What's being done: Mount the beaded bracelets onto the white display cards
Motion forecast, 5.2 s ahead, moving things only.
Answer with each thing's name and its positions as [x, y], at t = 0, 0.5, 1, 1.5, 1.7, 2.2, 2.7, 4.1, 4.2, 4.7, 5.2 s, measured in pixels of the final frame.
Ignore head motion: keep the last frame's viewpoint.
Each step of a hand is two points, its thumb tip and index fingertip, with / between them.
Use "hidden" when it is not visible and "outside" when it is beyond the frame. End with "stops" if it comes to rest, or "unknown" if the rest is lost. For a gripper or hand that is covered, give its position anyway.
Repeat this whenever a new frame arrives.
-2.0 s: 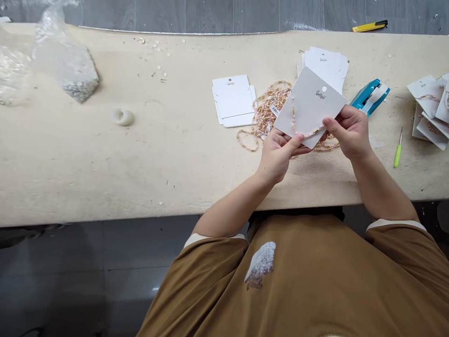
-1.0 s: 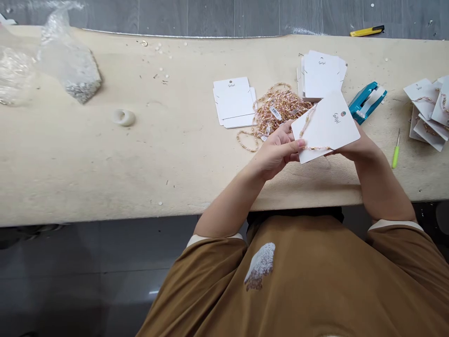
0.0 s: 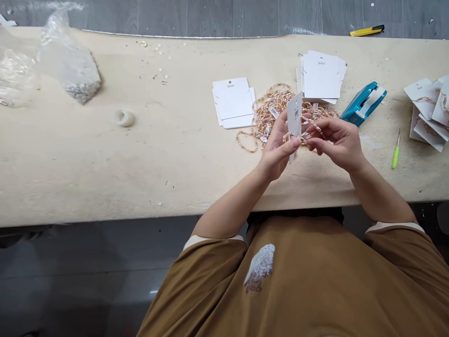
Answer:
white display card with barcode: [295, 120] [304, 123] [297, 113] [292, 110] [290, 111] [285, 108] [282, 105] [305, 135] [307, 136] [294, 109] [301, 106]
pink and gold beaded bracelet: [300, 137] [303, 140] [303, 119] [300, 110] [298, 111] [294, 117] [293, 121] [308, 140] [310, 143] [304, 124] [307, 122]
left hand: [297, 139]/[298, 104] [295, 137]/[304, 122] [301, 117]/[296, 113] [304, 104]/[294, 105] [300, 106]/[287, 105] [297, 107]/[284, 102] [293, 104]/[276, 98] [317, 140]/[307, 124] [317, 141]/[307, 122] [307, 117]/[287, 93] [300, 107]/[296, 105]
right hand: [305, 146]/[308, 135] [313, 139]/[304, 132] [306, 124]/[301, 108] [301, 120]/[297, 114] [299, 125]/[294, 115] [302, 128]/[297, 124] [297, 136]/[301, 127] [310, 135]/[308, 133] [309, 136]/[308, 135] [306, 143]/[317, 131] [308, 129]/[311, 126]

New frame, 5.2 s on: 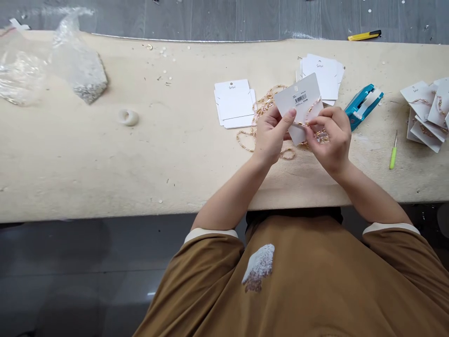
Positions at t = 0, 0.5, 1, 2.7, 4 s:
white display card with barcode: [300, 107] [298, 112] [290, 105] [207, 100] [265, 113]
pink and gold beaded bracelet: [305, 122] [311, 121] [300, 119] [217, 127] [274, 140]
pile of beaded bracelets: [270, 114] [270, 114] [270, 114] [280, 120] [222, 113]
left hand: [298, 107]/[294, 105] [307, 119]/[306, 111] [309, 120]/[305, 105] [175, 102]/[194, 78] [260, 119]/[214, 84]
right hand: [306, 128]/[309, 126] [305, 131]/[308, 131] [300, 136]/[299, 133] [295, 136]/[304, 103] [329, 155]/[329, 132]

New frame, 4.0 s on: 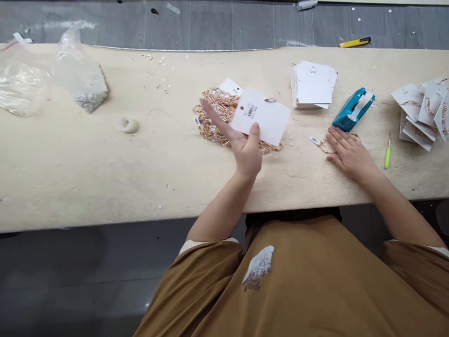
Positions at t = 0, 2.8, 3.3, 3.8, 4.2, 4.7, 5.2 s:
white display card with barcode: [261, 118] [300, 129] [296, 125] [310, 119] [293, 130] [287, 121] [292, 128]
pink and gold beaded bracelet: [271, 143] [293, 143] [300, 143] [302, 143] [285, 153] [295, 152] [302, 139]
pink and gold beaded bracelet: [328, 146] [351, 142] stops

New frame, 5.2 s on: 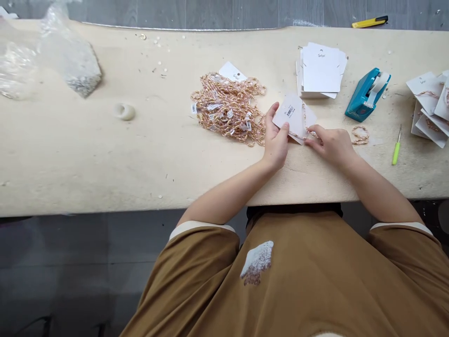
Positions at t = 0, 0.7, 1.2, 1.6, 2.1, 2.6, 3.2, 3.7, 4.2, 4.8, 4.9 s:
white display card with barcode: [295, 119] [305, 126] stops
pink and gold beaded bracelet: [306, 131] [311, 129] [311, 124] [309, 126] [309, 127] [311, 125] [315, 126] [311, 122] [314, 125] stops
left hand: [282, 121]/[272, 101] [306, 132]/[307, 118] [303, 128]/[306, 122] [303, 124]/[304, 126] [303, 124]/[305, 125] [307, 125]/[309, 123] stops
right hand: [304, 143]/[309, 130] [313, 128]/[317, 130] [316, 123]/[319, 125] [312, 128]/[311, 128] [311, 131]/[312, 127] [315, 127]/[313, 134] [325, 128]/[322, 128] [316, 117]/[310, 122] [320, 127]/[319, 126] [323, 120]/[319, 124] [318, 120]/[316, 126]

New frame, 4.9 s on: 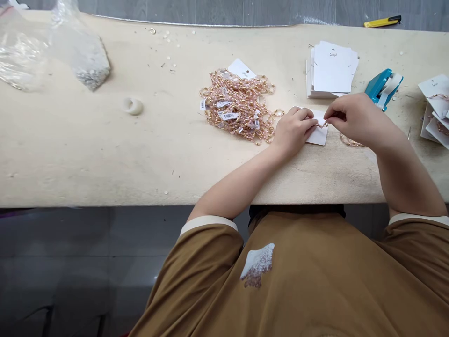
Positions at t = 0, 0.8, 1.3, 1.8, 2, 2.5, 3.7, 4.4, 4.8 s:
pink and gold beaded bracelet: [322, 124] [324, 126] [326, 126] [332, 125] [334, 126] [332, 127] [318, 123] stops
left hand: [315, 124]/[316, 124] [315, 124]/[314, 127] [315, 124]/[315, 126] [330, 124]/[331, 125] [331, 126]/[329, 126] [330, 124]/[327, 129] [317, 150]/[315, 128] [320, 158]/[318, 125] [322, 160]/[320, 129]
right hand: [328, 120]/[325, 127] [329, 127]/[332, 124] [337, 127]/[335, 135] [337, 129]/[336, 134] [338, 128]/[341, 132] [331, 131]/[333, 126] [319, 117]/[313, 122] [315, 121]/[309, 121] [317, 123]/[312, 120]

